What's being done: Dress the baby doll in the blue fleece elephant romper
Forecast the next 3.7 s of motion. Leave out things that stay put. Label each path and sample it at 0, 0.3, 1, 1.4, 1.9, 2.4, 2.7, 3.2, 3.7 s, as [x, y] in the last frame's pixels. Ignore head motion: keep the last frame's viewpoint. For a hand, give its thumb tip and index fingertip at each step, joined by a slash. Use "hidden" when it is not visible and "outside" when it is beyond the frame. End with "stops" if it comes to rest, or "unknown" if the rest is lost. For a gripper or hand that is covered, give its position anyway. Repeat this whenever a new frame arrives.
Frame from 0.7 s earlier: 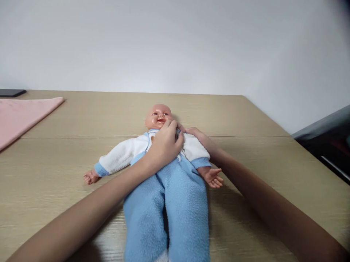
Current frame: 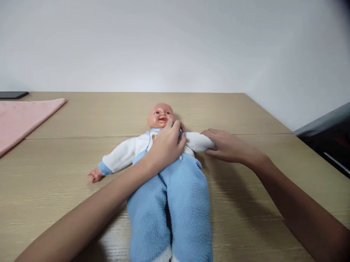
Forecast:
baby doll in blue elephant romper: [168, 170] [169, 168] [170, 166] [169, 166] [171, 170] [171, 169] [170, 168] [188, 162] [179, 165]
left hand: [182, 134]/[185, 132] [172, 142]/[173, 138] [138, 158]/[134, 164] [138, 162]/[139, 162] [154, 160]/[160, 157] [214, 156]/[212, 137] [206, 148]/[209, 138] [218, 118]/[228, 101] [181, 133]/[173, 124]
right hand: [206, 150]/[201, 143] [204, 146]/[195, 132] [197, 151]/[198, 153] [193, 153]/[191, 151] [203, 167]/[208, 167] [217, 157]/[215, 156] [217, 158]/[216, 162] [216, 159]/[214, 162] [215, 159]/[214, 162]

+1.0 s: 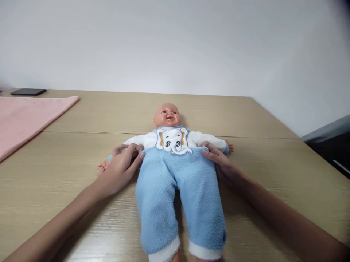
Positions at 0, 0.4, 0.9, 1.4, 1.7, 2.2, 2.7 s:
baby doll in blue elephant romper: [176, 162] [174, 163] [176, 166] [175, 167] [174, 167] [192, 159] [184, 161]
left hand: [145, 154]/[141, 159] [144, 158]/[145, 158] [161, 155]/[166, 153] [218, 156]/[216, 138] [210, 149]/[213, 139] [223, 119]/[234, 103] [188, 131]/[180, 123]
right hand: [201, 149]/[202, 152] [198, 152]/[196, 150] [207, 166]/[212, 167] [221, 157]/[219, 157] [221, 158]/[220, 162] stops

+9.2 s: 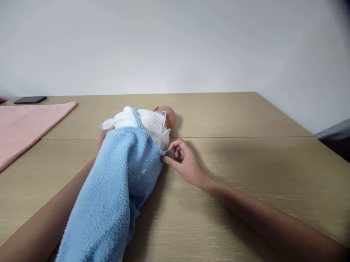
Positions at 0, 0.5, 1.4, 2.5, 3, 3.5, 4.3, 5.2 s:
baby doll in blue elephant romper: [129, 157] [139, 162] [162, 173] [177, 177] [178, 175] stops
right hand: [163, 158]/[170, 152] [172, 153]/[176, 152] [182, 137]/[165, 142] unknown

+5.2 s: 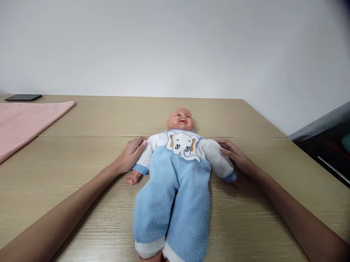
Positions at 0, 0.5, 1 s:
right hand: [219, 148]/[212, 143] [220, 143]/[204, 141] [203, 158]/[199, 141]

